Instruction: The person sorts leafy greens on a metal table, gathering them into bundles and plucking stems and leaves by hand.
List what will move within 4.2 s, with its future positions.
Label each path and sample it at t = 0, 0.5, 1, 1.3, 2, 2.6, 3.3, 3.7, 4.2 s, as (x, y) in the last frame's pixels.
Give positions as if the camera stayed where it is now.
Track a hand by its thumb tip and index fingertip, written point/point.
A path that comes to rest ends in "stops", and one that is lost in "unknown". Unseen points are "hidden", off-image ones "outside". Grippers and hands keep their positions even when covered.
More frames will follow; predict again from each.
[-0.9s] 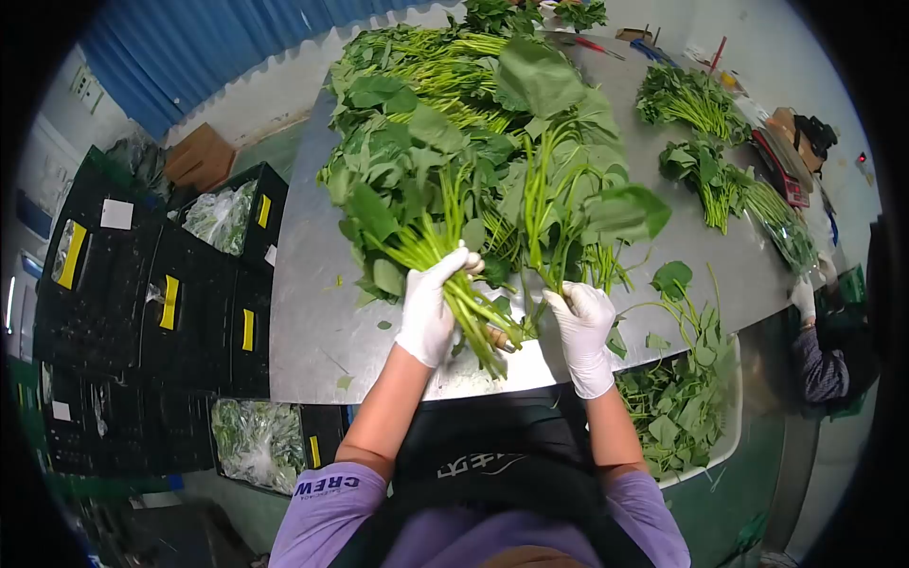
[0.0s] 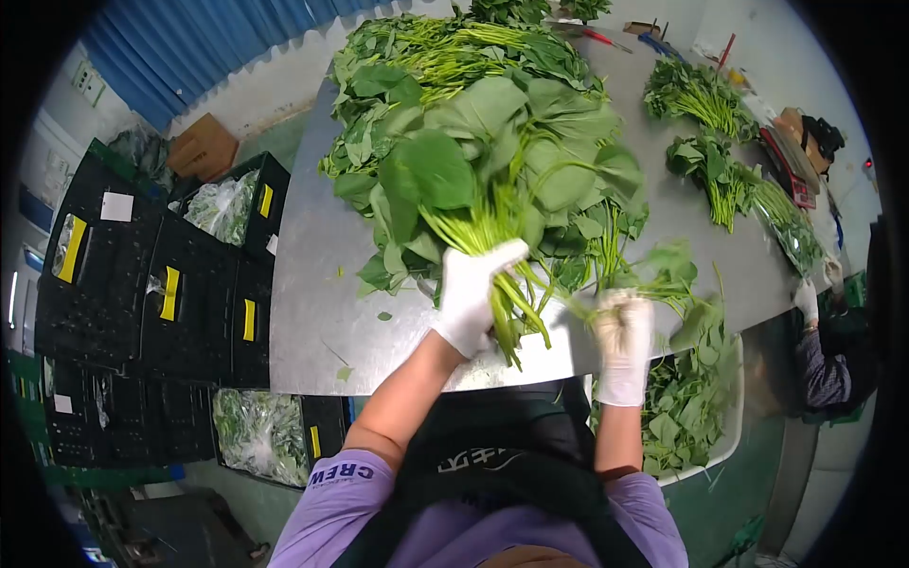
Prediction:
large bundle of leafy greens: (472, 213) (475, 217) (444, 225) (446, 221) (481, 223) (473, 216) (507, 231) (513, 227) (410, 199)
branched sprig with broad leaves: (543, 177) (539, 184) (537, 191) (527, 200) hidden hidden hidden hidden hidden
left hand: (514, 246)/(507, 237) (511, 252)/(515, 240) (487, 244)/(485, 236) (492, 249)/(490, 243) (526, 265)/(522, 260) (503, 244)/(498, 234) (526, 288)/(533, 277) (538, 284)/(538, 278) (476, 247)/(461, 222)
right hand: (626, 298)/(624, 296) (569, 291)/(550, 296) (538, 307)/(528, 310) (524, 318)/(512, 316) (548, 285)/(543, 274) (695, 310)/(671, 277) (550, 267)/(547, 248) (562, 292)/(566, 291) (663, 314)/(674, 299)

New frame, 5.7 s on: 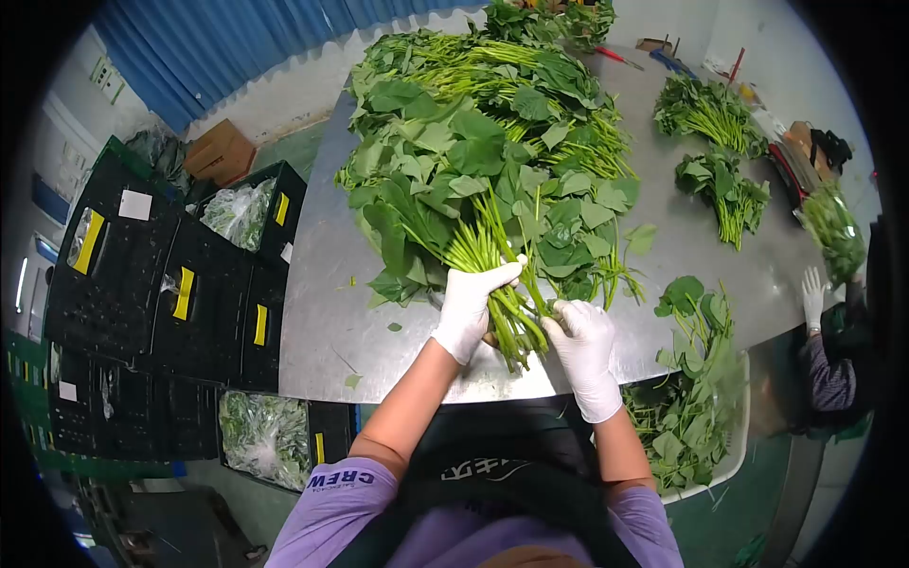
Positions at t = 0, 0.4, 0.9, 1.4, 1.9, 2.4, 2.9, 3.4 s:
large bundle of leafy greens: (457, 237) (468, 223) (400, 227) (402, 230) (418, 237) (386, 234) (427, 218) (470, 213)
long-stemmed leafy sprig: hidden hidden (605, 240) (605, 240) (605, 240) (614, 246) (653, 181) (523, 199)
left hand: (516, 268)/(509, 248) (523, 275)/(515, 253) (467, 244)/(450, 226) (444, 267)/(433, 248) (452, 264)/(450, 251) (426, 271)/(426, 245) (472, 261)/(472, 244) (519, 255)/(524, 235)
right hand: (548, 322)/(556, 314) (562, 316)/(562, 307) (719, 336)/(712, 333) (638, 290)/(640, 278) (685, 330)/(706, 318) (663, 287)/(651, 288) (617, 298)/(603, 301) (559, 321)/(545, 327)

